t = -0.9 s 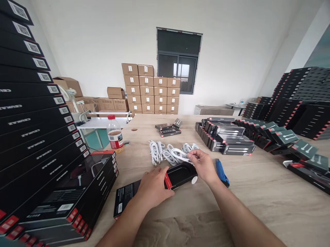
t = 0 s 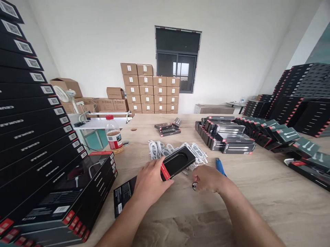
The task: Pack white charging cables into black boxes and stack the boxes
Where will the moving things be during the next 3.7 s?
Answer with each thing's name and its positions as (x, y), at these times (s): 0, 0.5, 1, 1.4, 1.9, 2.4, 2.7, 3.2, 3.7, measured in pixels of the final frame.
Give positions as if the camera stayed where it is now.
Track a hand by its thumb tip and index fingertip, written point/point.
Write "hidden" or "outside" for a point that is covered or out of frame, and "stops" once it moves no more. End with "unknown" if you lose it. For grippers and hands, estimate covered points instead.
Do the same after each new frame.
black cable box with red trim: (152, 181) (151, 181) (148, 182) (154, 175) (161, 168) (166, 170) (169, 176) (170, 182) (170, 183)
small round tag: (195, 186) (182, 170) hidden hidden hidden hidden hidden hidden hidden
left hand: (168, 177)/(165, 157) (168, 182)/(168, 161) (168, 176)/(164, 154) (172, 172)/(170, 147) (175, 172)/(165, 157) (168, 165)/(154, 147) (160, 164)/(161, 159) (159, 171)/(164, 164) (159, 170)/(167, 168)
right hand: (199, 188)/(197, 185) (184, 158)/(187, 161) (176, 162)/(172, 159) (179, 159)/(174, 153) (183, 156)/(177, 148) (176, 169)/(183, 146) (182, 164)/(177, 157) (183, 168)/(181, 160) (183, 166)/(178, 165)

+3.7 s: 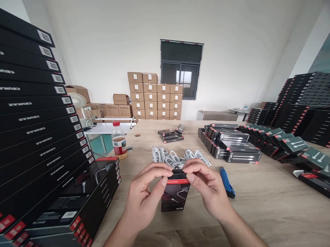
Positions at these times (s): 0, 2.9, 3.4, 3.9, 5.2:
black cable box with red trim: (175, 191) (75, 190) stops
black cable box with red trim: (174, 139) (174, 139) (175, 140) (176, 141) (150, 166)
blue utility knife: (227, 183) (227, 183) hidden hidden (171, 171)
right hand: (189, 174)/(184, 174) (133, 158)/(130, 151) unknown

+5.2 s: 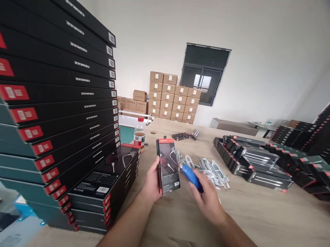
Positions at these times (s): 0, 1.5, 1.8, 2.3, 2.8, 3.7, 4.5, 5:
black cable box with red trim: (169, 165) (172, 170) (170, 169) (168, 168) (168, 168) (171, 170) (178, 177) (174, 169)
blue utility knife: (191, 176) (191, 179) (188, 185) (186, 187) (186, 187) (189, 187) (195, 179) (197, 178)
left hand: (162, 156)/(173, 157) (164, 160)/(176, 163) (160, 156)/(178, 159) (160, 156)/(176, 162) (161, 156)/(178, 163) (160, 157)/(179, 164) (171, 161)/(188, 175) (162, 156)/(181, 162)
right hand: (191, 184)/(189, 171) (192, 186)/(190, 172) (190, 190)/(187, 177) (189, 192)/(184, 179) (188, 192)/(183, 179) (193, 192)/(187, 181) (197, 183)/(194, 172) (196, 182)/(194, 173)

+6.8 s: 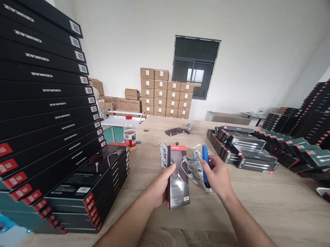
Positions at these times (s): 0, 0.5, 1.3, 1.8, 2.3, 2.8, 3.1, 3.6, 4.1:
black cable box with red trim: (178, 176) (164, 169) (175, 192) (175, 191) (164, 170) (153, 162) (164, 169) (163, 173) (167, 175)
blue utility knife: (206, 165) (216, 160) (238, 190) stops
clear plastic wrap: hidden hidden (201, 182) (198, 175) (202, 176) (193, 180) (176, 206) (168, 212) (167, 212)
left hand: (178, 164)/(184, 170) (159, 154)/(172, 157) (179, 172)/(184, 172) (194, 186)/(194, 170) (155, 151)/(167, 151) (138, 150)/(150, 144) (150, 151)/(167, 150) (151, 152)/(169, 153) unknown
right hand: (202, 160)/(205, 162) (216, 166)/(215, 165) (199, 164)/(197, 178) (196, 171)/(195, 189) (208, 161)/(210, 177) (209, 160)/(215, 174) (175, 202)/(171, 187) (181, 191)/(177, 199) (175, 198)/(182, 210)

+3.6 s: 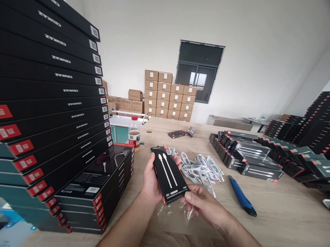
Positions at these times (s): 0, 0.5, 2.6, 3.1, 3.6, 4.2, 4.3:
black cable box with red trim: (169, 175) (173, 176) (170, 182) (164, 187) (176, 181) (175, 175) (175, 172)
right hand: (187, 193)/(182, 201) (183, 200)/(189, 213) unknown

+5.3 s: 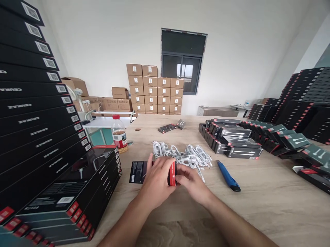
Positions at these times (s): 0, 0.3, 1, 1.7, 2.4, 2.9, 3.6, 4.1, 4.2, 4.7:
black cable box with red trim: (153, 173) (155, 174) (157, 175) (152, 174) (157, 177) (155, 180) (151, 187) stops
coiled white charging cable: hidden hidden hidden hidden (183, 166) (180, 171) (182, 162) (182, 162) (187, 152) (190, 153)
small round tag: hidden hidden hidden hidden hidden hidden hidden (174, 169) (175, 169) (171, 178)
left hand: (171, 181)/(179, 164) (175, 188)/(185, 170) (173, 188)/(183, 174) (171, 178)/(177, 163) (172, 175)/(173, 155) (170, 182)/(173, 161) (172, 168)/(175, 165) (173, 169)/(172, 175) (172, 170)/(171, 178) (172, 180)/(169, 163)
right hand: (175, 177)/(170, 174) (177, 182)/(173, 174) (181, 180)/(175, 176) (180, 174)/(175, 169) unknown

